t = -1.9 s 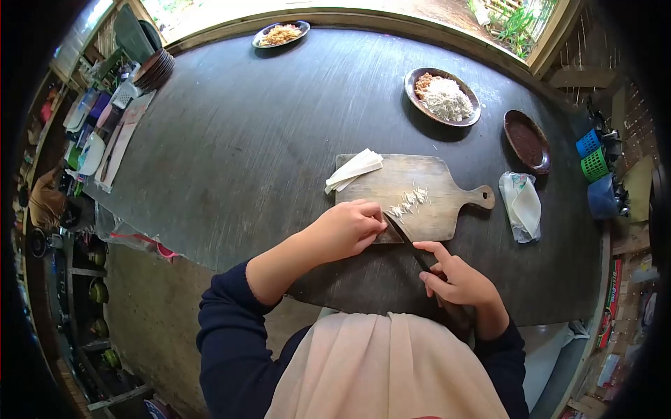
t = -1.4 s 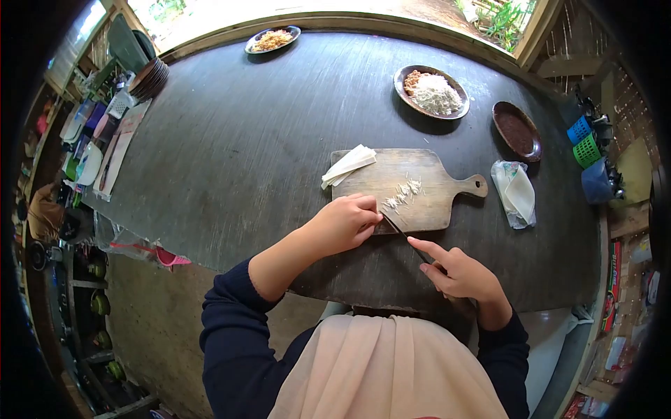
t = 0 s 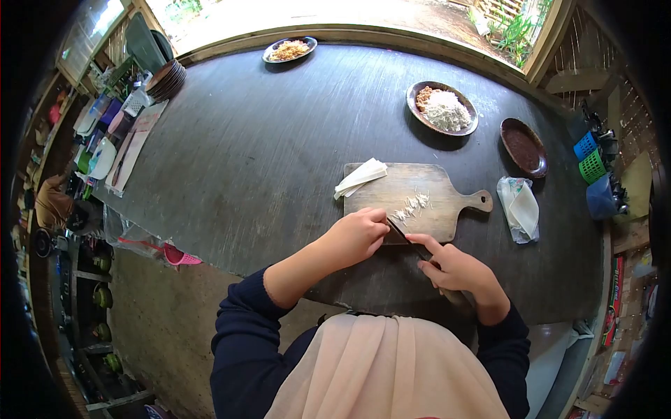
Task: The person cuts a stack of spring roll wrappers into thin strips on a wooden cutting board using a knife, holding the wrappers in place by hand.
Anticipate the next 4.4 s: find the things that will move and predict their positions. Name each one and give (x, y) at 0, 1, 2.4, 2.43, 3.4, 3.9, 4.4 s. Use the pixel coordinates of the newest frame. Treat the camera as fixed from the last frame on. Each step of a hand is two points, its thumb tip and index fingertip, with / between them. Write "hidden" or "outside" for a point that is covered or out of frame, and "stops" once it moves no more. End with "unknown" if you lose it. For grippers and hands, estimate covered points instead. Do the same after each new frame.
right hand: (423, 268)/(409, 236) (432, 278)/(413, 246) (434, 282)/(415, 249) (434, 282)/(415, 249) (434, 281)/(416, 248) (430, 279)/(412, 247) (436, 284)/(417, 251)

